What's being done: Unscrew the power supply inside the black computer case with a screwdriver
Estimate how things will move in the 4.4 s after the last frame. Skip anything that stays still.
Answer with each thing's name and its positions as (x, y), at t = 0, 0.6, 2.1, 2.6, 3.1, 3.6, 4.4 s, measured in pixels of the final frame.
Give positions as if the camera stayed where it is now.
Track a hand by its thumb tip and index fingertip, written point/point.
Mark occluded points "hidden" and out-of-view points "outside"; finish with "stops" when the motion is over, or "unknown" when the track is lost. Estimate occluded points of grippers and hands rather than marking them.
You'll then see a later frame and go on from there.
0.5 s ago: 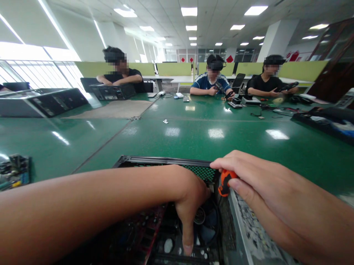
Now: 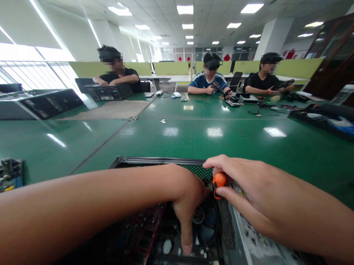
orange and black screwdriver: (219, 183) (223, 184) (227, 255) (228, 264) (226, 199) stops
left hand: (182, 243)/(216, 203) (176, 247)/(218, 204) unknown
right hand: (225, 188)/(207, 174) (233, 185)/(221, 188) (245, 243)/(205, 249) outside (241, 207)/(211, 208) (243, 211)/(219, 210) (228, 205)/(213, 199)

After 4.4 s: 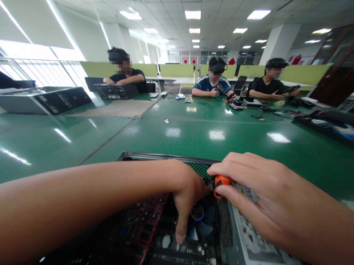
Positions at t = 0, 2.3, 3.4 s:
left hand: (177, 233)/(206, 206) (177, 227)/(206, 210) (177, 235)/(215, 207)
right hand: (224, 188)/(211, 184) (231, 186)/(211, 183) (231, 189)/(212, 194)

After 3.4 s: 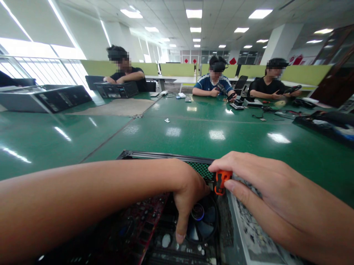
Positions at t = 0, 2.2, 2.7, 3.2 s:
orange and black screwdriver: (221, 182) (216, 211) (216, 214) (222, 183)
right hand: (231, 187)/(212, 191) (223, 206)/(204, 209) (226, 214)/(213, 224) (231, 186)/(215, 187)

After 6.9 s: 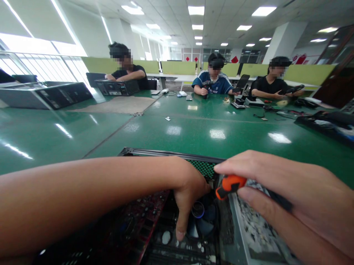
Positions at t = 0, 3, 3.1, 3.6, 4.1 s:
orange and black screwdriver: (229, 185) (215, 231) (216, 233) (229, 221) (222, 167)
right hand: (242, 191)/(216, 182) (232, 230)/(199, 232) (226, 234)/(202, 234) (238, 230)/(219, 225) (226, 168)/(214, 153)

